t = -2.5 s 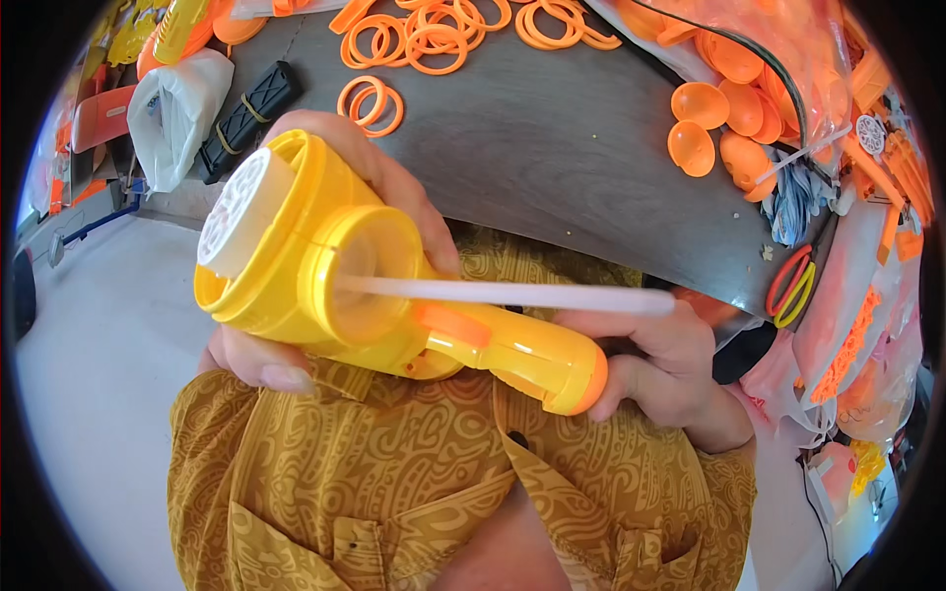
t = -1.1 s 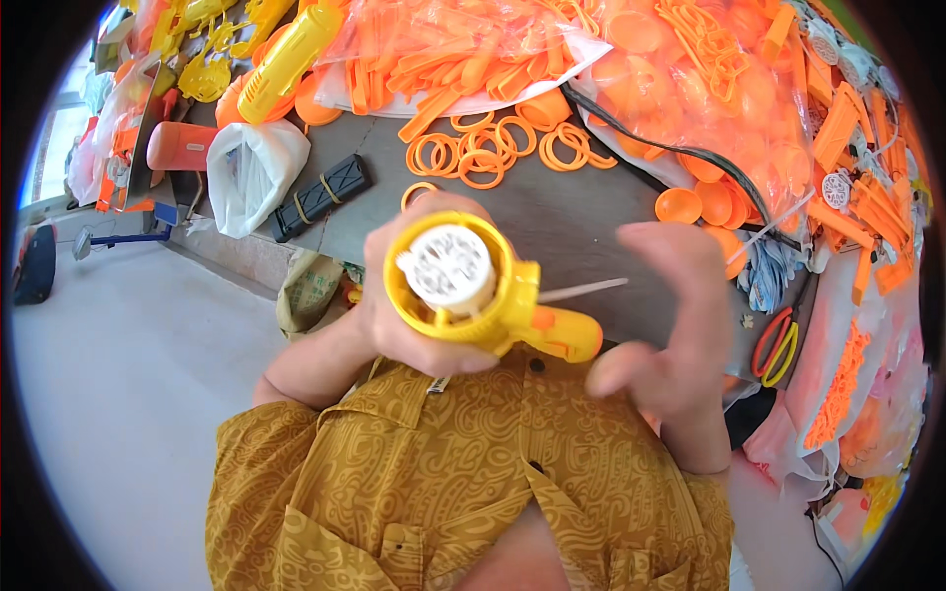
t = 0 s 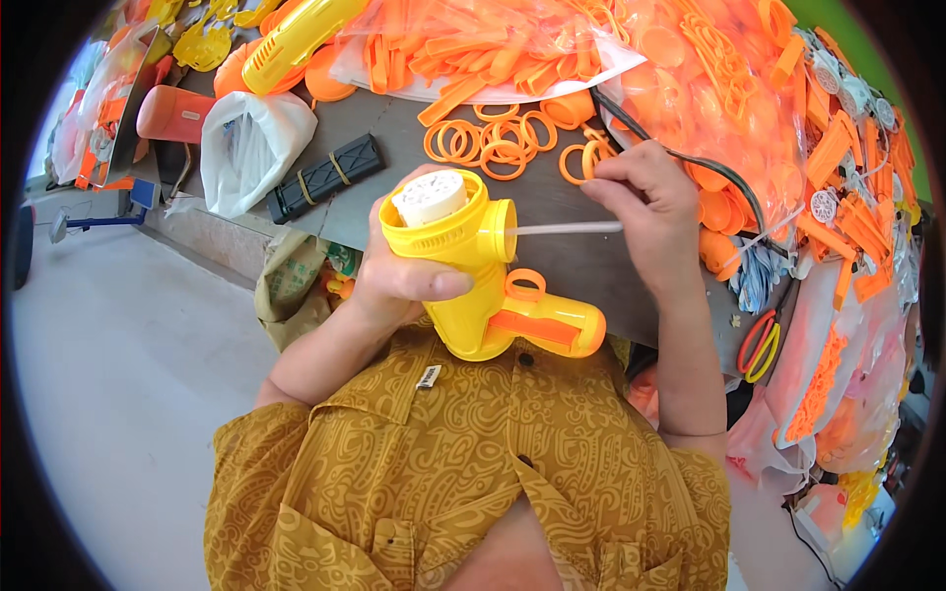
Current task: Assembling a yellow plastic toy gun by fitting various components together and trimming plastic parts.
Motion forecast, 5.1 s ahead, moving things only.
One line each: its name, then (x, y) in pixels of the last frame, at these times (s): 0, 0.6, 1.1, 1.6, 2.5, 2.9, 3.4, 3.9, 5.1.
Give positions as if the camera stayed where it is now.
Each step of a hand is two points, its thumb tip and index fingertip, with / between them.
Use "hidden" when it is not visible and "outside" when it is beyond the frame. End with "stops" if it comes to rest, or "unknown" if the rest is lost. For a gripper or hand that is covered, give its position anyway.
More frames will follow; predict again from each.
yellow toy bubble gun: (466, 273) (484, 273) (502, 276) (510, 288) (544, 276) (555, 267) (528, 262) (537, 276) (560, 282)
small orange ring: (597, 158) (645, 225) (597, 259) (581, 268) (617, 282) (633, 267) (592, 243) (616, 261) hidden
left hand: (452, 282)/(472, 187) (479, 271)/(510, 205) (521, 282)/(527, 206) (539, 322)/(529, 217) (560, 351)/(572, 219) (569, 340)/(584, 222) (534, 287)/(568, 204) (550, 310)/(577, 220) (609, 323)/(623, 169)
right hand: (596, 185)/(600, 176) (665, 234)/(648, 223) (589, 290)/(606, 227) (570, 294)/(595, 240) (572, 320)/(603, 277) (589, 295)/(614, 265) (673, 267)/(676, 246) (756, 19)/(771, 21) (642, 281)/(609, 169)

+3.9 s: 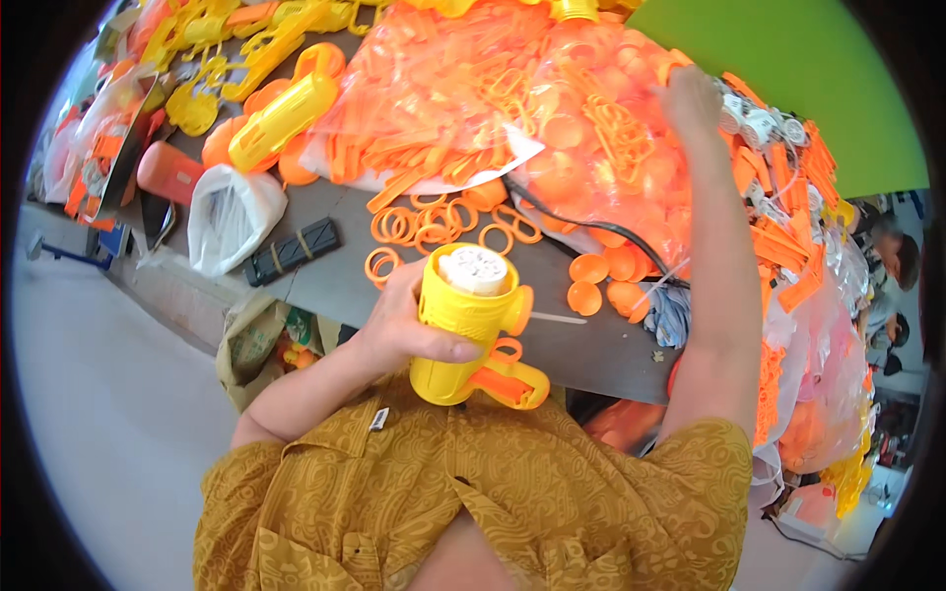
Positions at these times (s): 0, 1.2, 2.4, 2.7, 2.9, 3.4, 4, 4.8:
yellow toy bubble gun: (458, 328) (475, 329) (472, 368) (470, 365) (471, 364) (470, 362) (464, 366) (494, 291)
small orange ring: (522, 310) hidden (535, 373) (526, 379) (529, 380) (522, 381) (531, 361) (543, 334)
orange nozzle cap: hidden (515, 278) (514, 323) (503, 331) (502, 329) (499, 326) (495, 331) (592, 279)
left hand: (468, 352)/(490, 282) (516, 357)/(525, 237) (500, 391)/(531, 318) (503, 391)/(505, 264) (503, 395)/(498, 262) (496, 396)/(505, 264) (491, 392)/(500, 298) (465, 296)/(457, 241)
right hand: (661, 80)/(675, 78) (532, 318)/(506, 238) (553, 364)/(492, 314) (528, 371)/(481, 313) (526, 352)/(485, 301) (515, 350)/(497, 292) (499, 371)/(517, 331) (602, 277)/(576, 238)

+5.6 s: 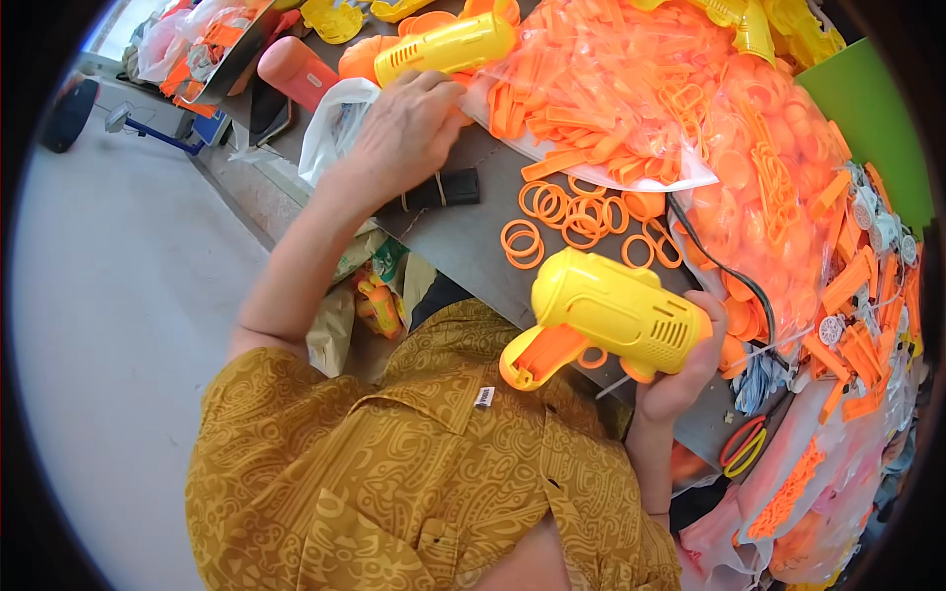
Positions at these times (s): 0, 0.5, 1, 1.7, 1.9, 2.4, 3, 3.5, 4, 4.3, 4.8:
yellow toy bubble gun: (609, 310) (607, 318) (640, 306) (562, 400) (556, 441) (582, 329) (612, 308) (597, 351) (612, 346) (611, 349) (616, 322)
small orange ring: (637, 371) (637, 373) (652, 369) hidden hidden hidden (621, 365) (622, 377) (623, 388) (623, 389) (639, 375)
orange nozzle cap: (704, 334) (697, 334) (725, 338) (647, 457) (633, 508) (669, 368) (691, 350) (681, 361) (672, 350) (670, 344) (690, 347)
orange dome cap: hidden hidden (576, 266) (482, 359) (478, 410) (502, 303) (553, 259) (510, 329) (527, 316) (536, 308) (550, 296)
orange top sight piece: hidden hidden hidden hidden hidden hidden (544, 142) (624, 316) (615, 312) (617, 317) (630, 280)
left hand: (459, 114)/(457, 95) (456, 107)/(468, 70) (577, 300)/(611, 220) (566, 258)/(611, 342) (601, 339)/(625, 367) (597, 225)/(605, 243) (540, 150)/(537, 134) (608, 327)/(616, 305) (588, 358)/(628, 298) (576, 361)/(629, 293) (578, 345)/(619, 263)
right hand: (710, 341)/(693, 298) (702, 338)/(684, 297) (734, 347)/(716, 296) (601, 465)/(655, 400) (602, 514)/(628, 476) (660, 379)/(673, 322) (680, 352)/(680, 305) (658, 365)/(671, 317) (667, 350)/(658, 316) (676, 349)/(658, 316) (704, 328)/(681, 312)

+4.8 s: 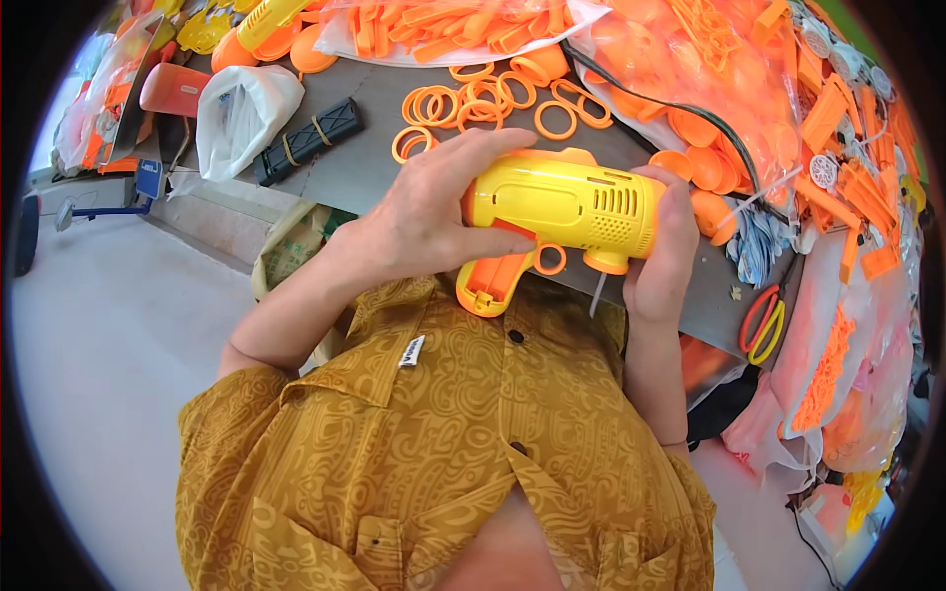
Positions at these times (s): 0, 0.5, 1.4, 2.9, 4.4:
yellow toy bubble gun: (559, 207) (551, 234) (573, 209) (559, 204) (552, 186)
small orange ring: (606, 263) (593, 292) (616, 260) hidden hidden
orange nozzle cap: (659, 214) (650, 244) hidden hidden hidden
orange dome cap: (470, 199) (465, 217) (499, 206) hidden hidden
orange top sight piece: (559, 155) (551, 186) (569, 164) (577, 154) hidden
orange oval trim frame: (581, 103) (581, 103) (578, 101) (573, 199) (562, 177)
left hand: (520, 245)/(534, 136) (515, 265)/(498, 180) (545, 242)/(532, 158) (512, 188)/(539, 149) (531, 180)/(543, 142)
right hand: (670, 189)/(639, 179) (650, 239)/(635, 203) (594, 119)/(603, 112) (587, 221)/(580, 184) (592, 221)/(602, 191)

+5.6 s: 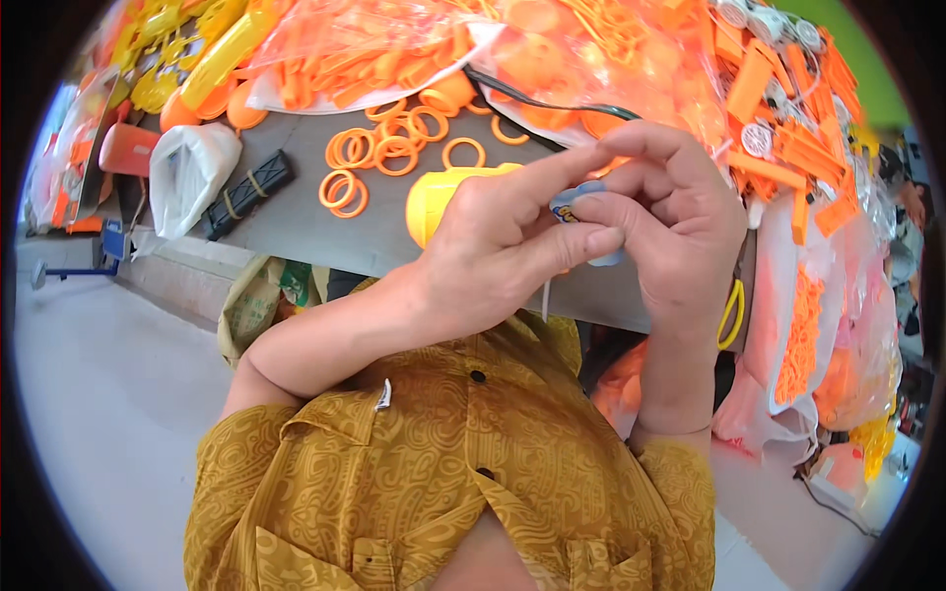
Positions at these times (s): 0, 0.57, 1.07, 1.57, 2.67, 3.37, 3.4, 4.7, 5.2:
yellow toy bubble gun: (451, 204) (451, 204) (451, 204) (451, 204) (479, 218) (479, 219) (479, 220) (492, 217) (488, 211)
orange nozzle cap: hidden hidden hidden hidden hidden hidden hidden (593, 215) (539, 207)
orange dome cap: (414, 210) hidden hidden hidden hidden hidden hidden (414, 213) (519, 177)
orange top sight piece: hidden hidden (502, 167) (502, 167) (484, 170) (487, 173) (487, 173) (486, 173) (469, 168)
blue oval logo sticker: (579, 202) (502, 178) (508, 192) (512, 218) (498, 221) (501, 226) (501, 226) (492, 224) hidden
blue oval logo sticker: hidden hidden (442, 222) (449, 235) (439, 297) (437, 288) (437, 288) (430, 287) (454, 280)
left hand: (609, 243)/(601, 156) (487, 163)/(509, 138) (482, 164)/(486, 182) (482, 180)/(486, 194) (410, 283)/(419, 273) (422, 276)/(414, 265) (423, 275)/(417, 263) (414, 279)/(410, 271) (468, 274)/(464, 273)
right hand: (595, 197)/(601, 139) (499, 191)/(526, 114) (536, 194)/(574, 121) (508, 236)/(522, 209) (520, 232)/(524, 191) (517, 241)/(520, 197) (518, 243)/(521, 199) (542, 275)/(578, 210) (492, 271)/(511, 225)

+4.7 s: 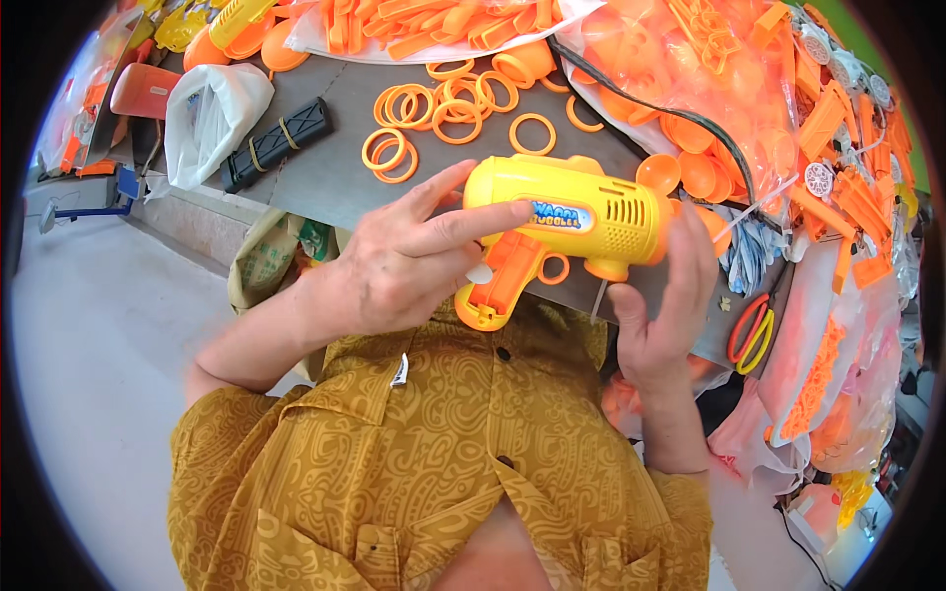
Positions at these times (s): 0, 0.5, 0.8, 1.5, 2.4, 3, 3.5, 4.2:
yellow toy bubble gun: (559, 210) (585, 220) (603, 194) (604, 191) (580, 174) (583, 185) (594, 199) (594, 199)
small orange ring: (606, 270) hidden hidden hidden hidden hidden (500, 244) hidden
orange nozzle cap: (664, 229) (636, 225) (499, 209) (502, 180) (470, 157) (469, 154) hidden hidden
orange dome cap: (471, 189) (602, 175) (686, 174) (685, 172) hidden hidden hidden hidden
orange top sight piece: (562, 161) (574, 167) (603, 144) (604, 141) (581, 131) (584, 134) (612, 152) (612, 152)
blue oval logo sticker: (479, 273) (510, 273) (421, 242) (556, 294) (548, 284) (546, 274) (542, 201) (606, 227)
left hand: (461, 262)/(459, 254) (526, 269)/(521, 266) (430, 231)/(434, 238) (531, 296)/(529, 285) (534, 289)/(518, 269) (523, 264)/(514, 250) (540, 178)/(568, 195) (578, 204)/(590, 221)
right hand: (600, 281)/(654, 223) (568, 281)/(606, 241) (505, 265)/(481, 239) outside (660, 179)/(651, 174) (637, 199)/(634, 188) (601, 257)/(626, 205) (609, 244)/(694, 192)

